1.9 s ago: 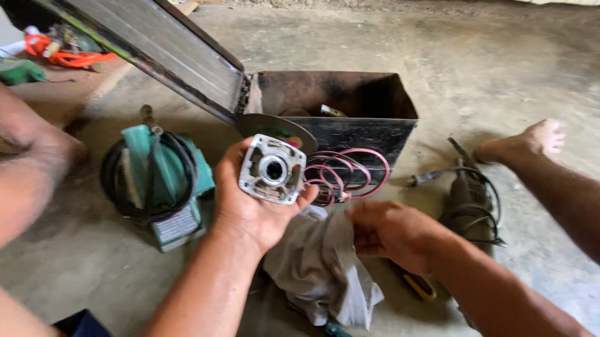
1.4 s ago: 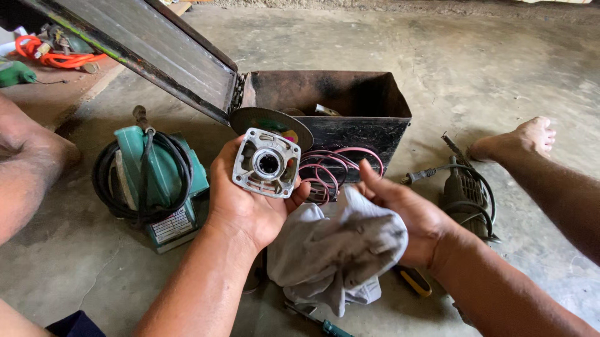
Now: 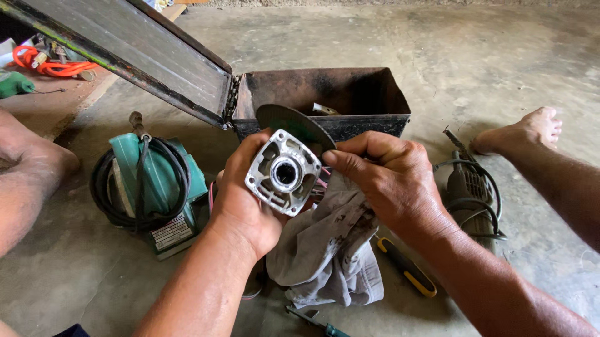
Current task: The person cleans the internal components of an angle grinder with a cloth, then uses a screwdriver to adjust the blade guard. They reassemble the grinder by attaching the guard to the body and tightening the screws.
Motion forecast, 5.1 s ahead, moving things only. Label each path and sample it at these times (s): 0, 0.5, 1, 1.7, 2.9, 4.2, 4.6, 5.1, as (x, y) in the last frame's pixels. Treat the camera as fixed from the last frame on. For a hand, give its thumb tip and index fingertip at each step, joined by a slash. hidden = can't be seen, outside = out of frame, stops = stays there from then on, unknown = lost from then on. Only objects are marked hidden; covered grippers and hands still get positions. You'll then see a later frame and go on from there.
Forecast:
grey metal grinder gear head with cutting disc: (286, 165) (285, 165) (283, 158) (279, 159) (281, 174) (285, 175) (284, 181) (283, 180)
left hand: (260, 130)/(283, 135) (260, 134)/(285, 138) (258, 135)/(286, 140) (257, 133)/(282, 141) (262, 147)/(280, 157) stops
right hand: (331, 159)/(333, 156) (330, 160)/(334, 154) (341, 170)/(338, 129) (327, 159)/(325, 141) (325, 167)/(331, 164) (324, 162)/(331, 157) (326, 166)/(330, 163) (326, 164)/(328, 162)

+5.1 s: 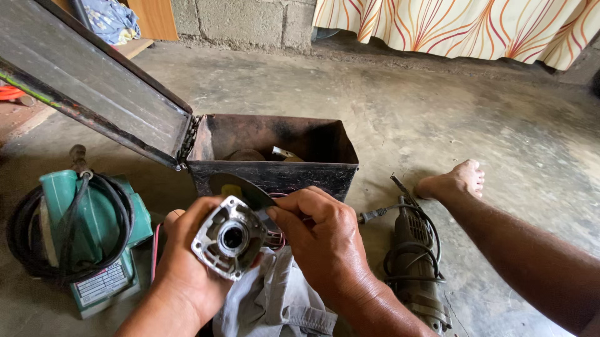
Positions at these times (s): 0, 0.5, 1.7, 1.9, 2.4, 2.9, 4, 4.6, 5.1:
grey metal grinder gear head with cutting disc: (232, 230) (209, 205) (239, 209) (241, 208) (247, 208) (263, 225) (311, 204) (324, 198) (304, 208)
orange angle grinder body: hidden hidden (173, 237) (173, 237) (173, 237) (173, 237) (208, 256) (190, 221) (182, 211)
grey cloth rag: (270, 301) (268, 314) (302, 334) stops
left hand: (214, 197)/(229, 209) (184, 181)/(210, 185) (224, 201)/(247, 204) (229, 204)/(257, 212) (232, 202)/(252, 208) (249, 208)/(266, 204) (227, 240)/(223, 253) (176, 184)/(194, 189) (165, 179)/(186, 179)
right hand: (275, 215)/(277, 212) (268, 261)/(271, 228) (244, 254)/(249, 213) (246, 250)/(251, 211) (280, 214)/(258, 204) (295, 212)/(261, 213) (346, 197)/(310, 193) (361, 191)/(325, 186) (339, 204)/(308, 198)

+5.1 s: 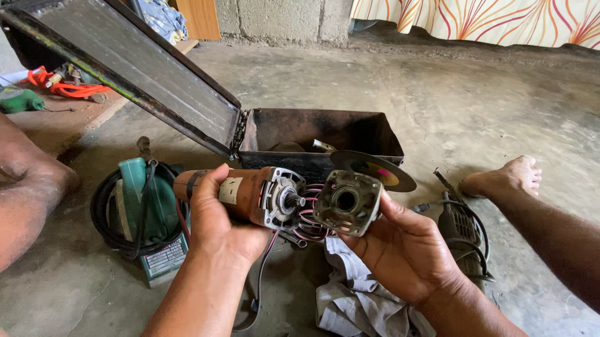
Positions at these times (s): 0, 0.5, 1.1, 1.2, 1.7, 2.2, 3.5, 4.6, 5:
grey metal grinder gear head with cutting disc: (352, 195) (336, 203) (327, 208) (333, 206) (324, 207) (322, 208) (331, 194) (332, 188) (317, 192)
orange angle grinder body: (239, 194) (232, 191) (219, 185) (215, 183) (209, 174) (211, 171) (226, 156) (228, 153) (211, 159)
left hand: (227, 164)/(241, 166) (218, 161)/(232, 160) (209, 158)/(222, 157) (205, 151)/(217, 151) (205, 147)/(211, 144) (213, 150)/(214, 146) (231, 150)/(233, 139) (235, 145)/(228, 140) (211, 131)/(210, 136)
right hand: (388, 192)/(355, 186) (353, 202)/(341, 185) (348, 204)/(337, 193) (355, 202)/(340, 192) (345, 209)/(336, 196) (331, 207)/(327, 194) (336, 204)/(326, 196) (342, 194)/(324, 196) (329, 198)/(309, 209)

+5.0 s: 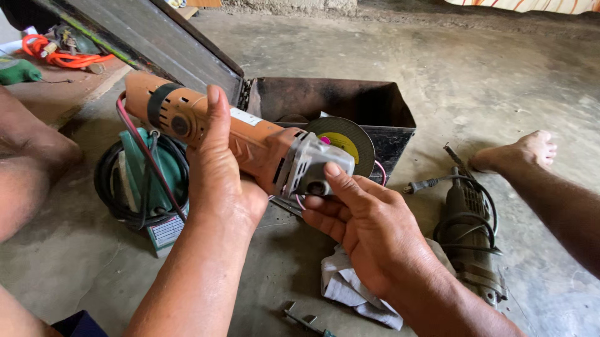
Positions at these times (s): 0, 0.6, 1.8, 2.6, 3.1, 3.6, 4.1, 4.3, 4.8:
grey metal grinder gear head with cutting disc: (324, 162) (311, 159) (293, 170) (298, 186) (297, 185) (294, 188) (287, 182) (302, 179) (311, 184)
orange angle grinder body: (212, 126) (212, 143) (206, 159) (212, 171) (215, 174) (223, 178) (238, 176) (234, 168) (238, 154)
left hand: (210, 93)/(210, 102) (196, 105)/(233, 109) (195, 126)/(230, 132) (209, 139)/(211, 188) (209, 144)/(234, 162) (225, 162)/(267, 160) (231, 170)/(258, 154) (234, 158)/(265, 150) (235, 149)/(284, 155)
right hand: (337, 167)/(315, 180) (301, 188)/(321, 204) (302, 211)/(315, 143) (302, 225)/(320, 166) (304, 223)/(320, 164) (308, 226)/(316, 158) (306, 216)/(315, 153) (329, 210)/(317, 237) (334, 170)/(300, 205)

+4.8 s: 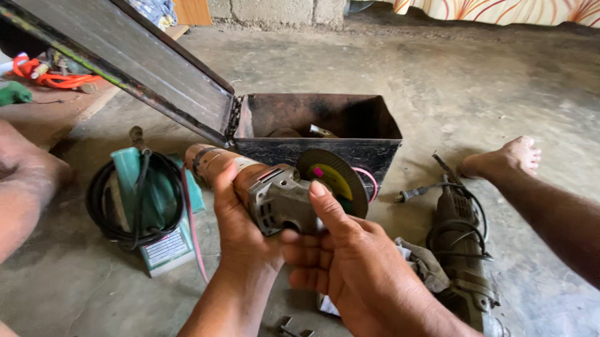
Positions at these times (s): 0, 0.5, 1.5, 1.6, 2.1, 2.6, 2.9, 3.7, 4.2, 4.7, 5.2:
grey metal grinder gear head with cutting disc: (300, 198) (301, 201) (295, 214) (294, 214) (295, 208) (299, 206) (298, 206) (302, 207) (294, 205) stops
orange angle grinder body: (228, 172) (226, 174) (227, 194) (227, 196) (229, 200) (230, 201) (235, 199) (238, 191) (231, 190) stops
left hand: (225, 167)/(273, 172) (228, 172)/(271, 170) (250, 181)/(269, 189) (250, 179)/(269, 187) (253, 182)/(284, 187) (260, 174)/(291, 187) (265, 177)/(294, 187) (275, 186)/(292, 185) (263, 184)/(277, 184) (266, 184)/(281, 182) (266, 179)/(283, 182)
right hand: (320, 185)/(290, 220) (323, 195)/(297, 221) (297, 222)/(304, 243) (296, 220)/(307, 246) (300, 208)/(303, 229) (305, 204)/(304, 229) (302, 208)/(319, 242) (306, 210)/(318, 245) (343, 193)/(346, 189) (344, 212)/(354, 201) (332, 192)/(342, 183)

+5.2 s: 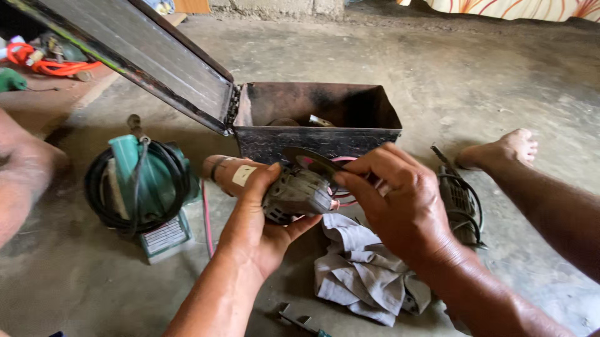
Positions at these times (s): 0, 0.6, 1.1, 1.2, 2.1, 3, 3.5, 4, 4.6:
grey metal grinder gear head with cutting disc: (300, 190) (318, 193) (318, 192) (320, 192) (323, 197) (319, 192) (304, 164) (276, 146) (273, 146)
orange angle grinder body: (239, 176) (244, 174) (243, 169) (240, 166) (238, 158) (240, 184) (242, 207) (223, 198) hidden
grey cloth rag: (367, 273) (367, 273) (367, 273) (367, 273) (367, 273) (367, 273) (367, 273) (397, 262) (482, 258)
left hand: (274, 165)/(291, 169) (269, 168)/(292, 173) (273, 163)/(280, 169) (273, 162)/(273, 172) (292, 170)/(271, 171) (285, 174)/(302, 180) (259, 171)/(298, 166) (233, 157)/(273, 145) (233, 154)/(274, 144)
right hand: (340, 177)/(350, 170) (335, 195)/(321, 213) (335, 202)/(322, 207) (336, 202)/(320, 207) (347, 206)/(323, 213) (344, 194)/(329, 208) (354, 154)/(335, 176) (408, 233)/(403, 223) (448, 197)/(451, 185)

